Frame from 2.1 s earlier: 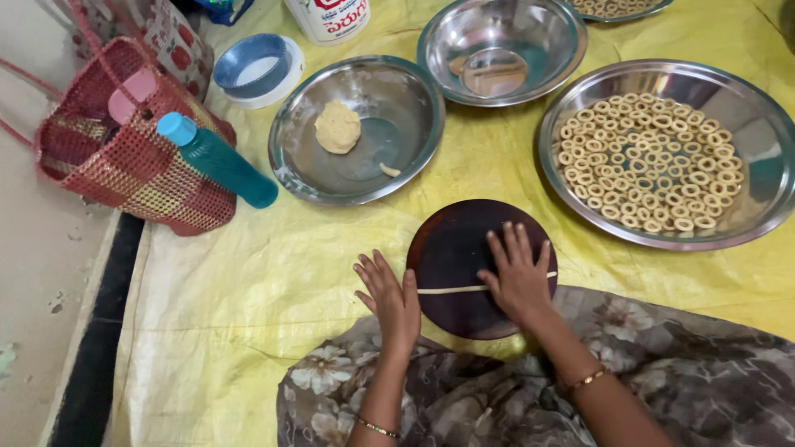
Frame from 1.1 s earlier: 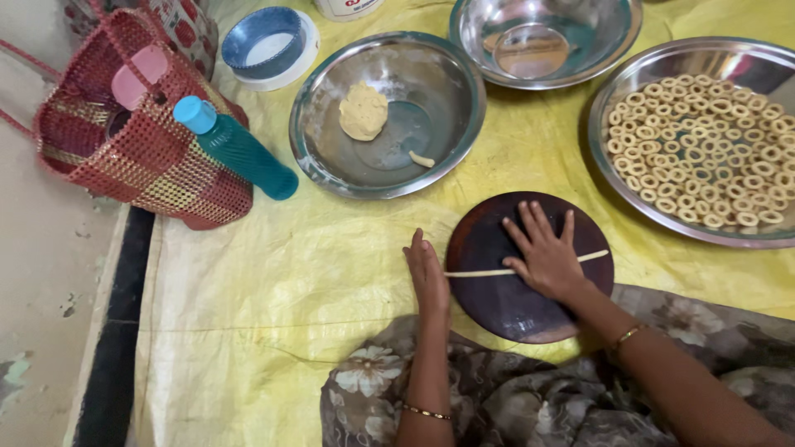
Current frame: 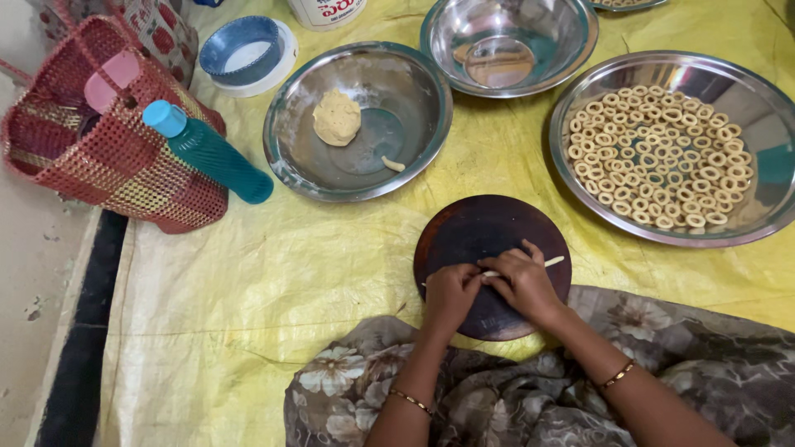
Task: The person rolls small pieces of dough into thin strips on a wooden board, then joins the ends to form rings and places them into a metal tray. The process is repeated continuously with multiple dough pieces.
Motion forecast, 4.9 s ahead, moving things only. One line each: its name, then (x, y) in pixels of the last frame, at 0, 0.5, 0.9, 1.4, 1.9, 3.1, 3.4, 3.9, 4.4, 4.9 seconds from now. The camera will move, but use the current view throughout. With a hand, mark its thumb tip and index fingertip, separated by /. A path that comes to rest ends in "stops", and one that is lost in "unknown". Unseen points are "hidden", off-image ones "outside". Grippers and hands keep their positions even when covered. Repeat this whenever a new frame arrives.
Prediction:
long dough strip: (493, 273) (520, 267) (518, 270) (518, 270) (518, 270) (518, 270) (518, 270) (518, 270) (508, 276) (491, 274)
short dough strip: hidden (450, 270) (449, 256) (454, 270) (455, 268) (453, 255) (454, 247) (475, 214) (467, 208) (467, 208)
left hand: (483, 275)/(479, 272) (446, 253)/(451, 254) (421, 239)/(429, 237) (442, 243)/(438, 234) (443, 243)/(437, 236) (422, 240)/(432, 233) (416, 243)/(432, 234) (433, 244)/(431, 236) (478, 305)/(469, 281) (457, 297)/(454, 291)
right hand: (487, 282)/(484, 265) (483, 280)/(481, 259) (472, 284)/(470, 266) (477, 282)/(467, 273) (471, 282)/(468, 262) (467, 284)/(470, 250) (469, 265)/(468, 245) (487, 211)/(486, 200) (552, 267)/(539, 250) (532, 271)/(531, 264)

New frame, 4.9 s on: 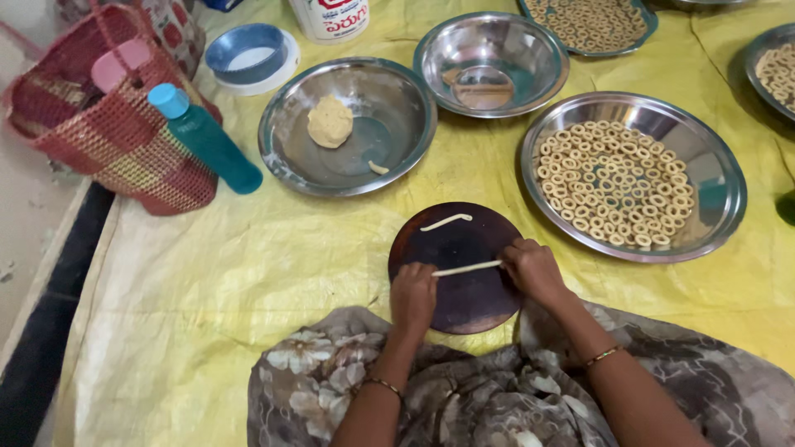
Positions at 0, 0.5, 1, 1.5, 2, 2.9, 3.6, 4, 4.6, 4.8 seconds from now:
long dough strip: (467, 268) (472, 260) (472, 260) (472, 260) (472, 260) (470, 247) (476, 277) (469, 239) (469, 270) (463, 260)
left hand: (436, 279)/(433, 273) (425, 295)/(416, 278) (433, 314)/(423, 304) (443, 314)/(431, 302) (443, 225)/(407, 196) (468, 218)/(448, 183) (485, 283)/(470, 238) (471, 202)/(450, 168) (503, 289)/(484, 235) (506, 254)/(484, 213)
right hand: (503, 264)/(503, 258) (489, 326)/(490, 317) (486, 377)/(471, 357) (477, 384)/(466, 373) (460, 373)/(460, 361) (467, 304)/(469, 300) (507, 227)/(520, 208) (537, 211)/(556, 195) (543, 207)/(561, 193) (547, 207)/(564, 193)

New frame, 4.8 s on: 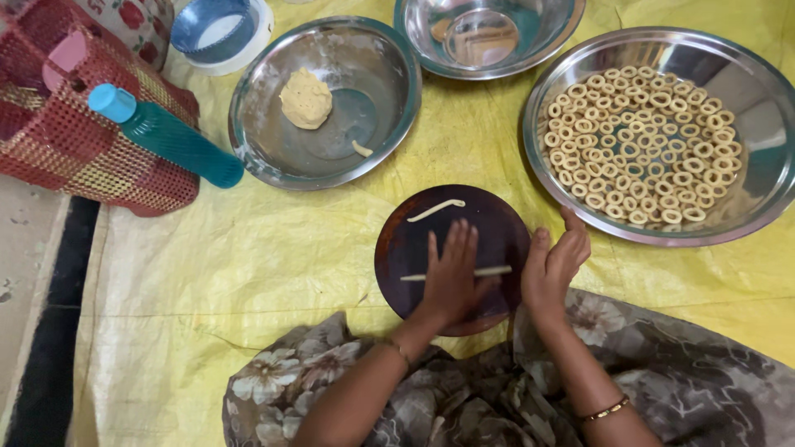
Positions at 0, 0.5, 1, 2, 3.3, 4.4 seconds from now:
long dough strip: (456, 274) (454, 264) (448, 279) (460, 281) (452, 245) (451, 242)
left hand: (498, 278)/(471, 229) (497, 262)/(474, 211) (520, 284)/(490, 231) (548, 279)/(514, 230) (543, 214)/(527, 166) (518, 212)/(496, 167)
right hand: (540, 232)/(564, 210) (547, 229)/(571, 209) (591, 221)/(619, 203) (572, 219)/(599, 202) (610, 226)/(612, 204) (602, 227)/(595, 205)

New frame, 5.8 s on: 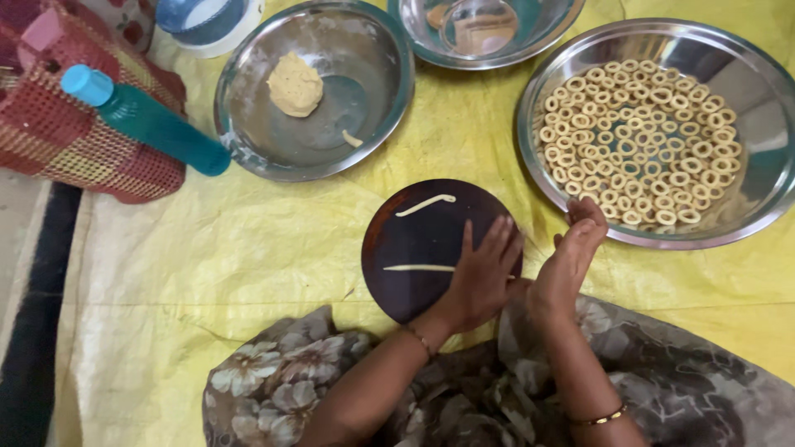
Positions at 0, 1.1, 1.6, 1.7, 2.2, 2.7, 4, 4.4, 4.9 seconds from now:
long dough strip: (450, 269) (449, 271) (450, 273) (447, 258) (447, 283) (444, 274) (448, 282) (444, 250) (439, 239)
left hand: (527, 279)/(518, 231) (501, 266)/(485, 214) (471, 263)/(445, 216) (466, 229)/(435, 187) (471, 291)/(450, 236) (442, 258)/(422, 209) (444, 312)/(415, 261) (477, 303)/(453, 249) (449, 258)/(419, 214)
right hand: (590, 222)/(587, 199) (582, 227)/(578, 205) (577, 224)/(576, 204) (578, 226)/(580, 205) (571, 226)/(574, 204) (564, 230)/(567, 209) (566, 228)/(574, 210) stops

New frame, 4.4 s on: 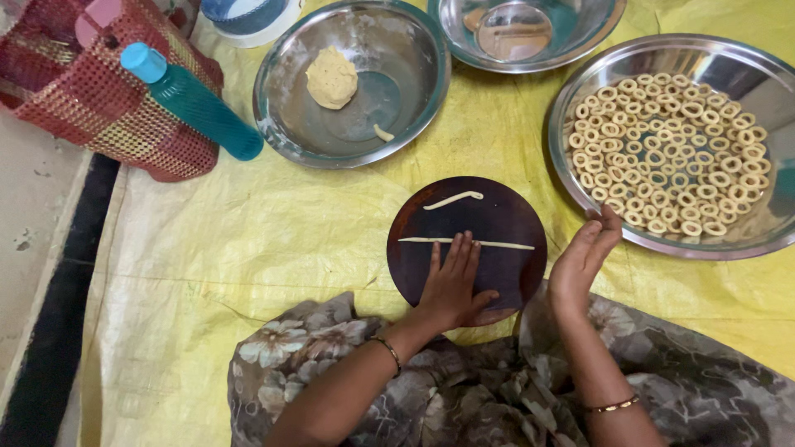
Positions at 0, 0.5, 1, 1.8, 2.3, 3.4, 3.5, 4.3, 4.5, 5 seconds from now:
long dough strip: (467, 241) (464, 230) (462, 227) (468, 226) (467, 224) (474, 222) (474, 222) (470, 242) (468, 242) (471, 258)
left hand: (497, 294)/(476, 240) (473, 248)/(446, 203) (415, 245)/(394, 218) (441, 245)/(401, 219) (443, 246)/(399, 220) (426, 231)/(391, 206) (425, 231)/(394, 205) (433, 253)/(406, 216) (431, 256)/(406, 221) (443, 275)/(413, 238)
right hand: (596, 223)/(606, 206) (594, 227)/(605, 210) (577, 223)/(596, 210) (563, 224)/(588, 209) (561, 224)/(586, 209) stops

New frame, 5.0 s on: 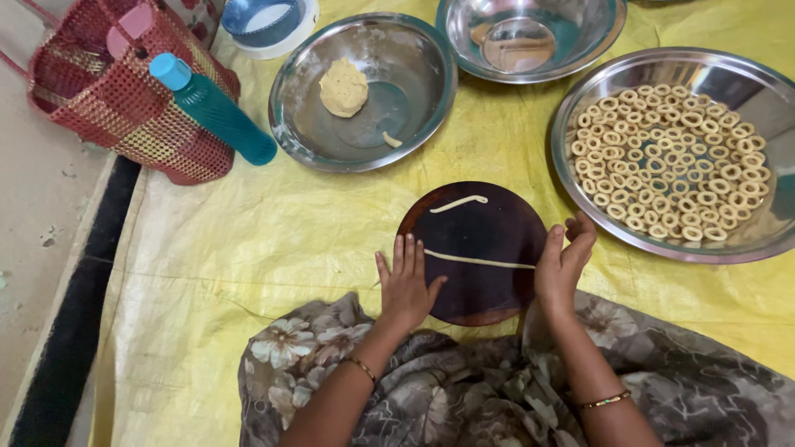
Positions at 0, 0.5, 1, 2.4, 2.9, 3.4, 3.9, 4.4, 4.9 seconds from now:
long dough strip: (473, 261) (473, 257) (474, 264) (470, 245) (466, 267) (470, 238) (469, 268) (470, 241) (470, 293)
left hand: (446, 276)/(418, 240) (448, 280)/(423, 238) (481, 306)/(457, 257) (506, 263)/(477, 219) (538, 327)/(515, 272) (546, 265)/(519, 219) (553, 321)/(532, 270) (559, 270)/(529, 223) (551, 349)/(527, 291)
right hand: (558, 229)/(580, 215) (558, 230)/(580, 216) (561, 228)/(583, 215) (606, 227)/(623, 216) (642, 232)/(648, 216) (645, 232)/(648, 218) (640, 231)/(644, 218) stops

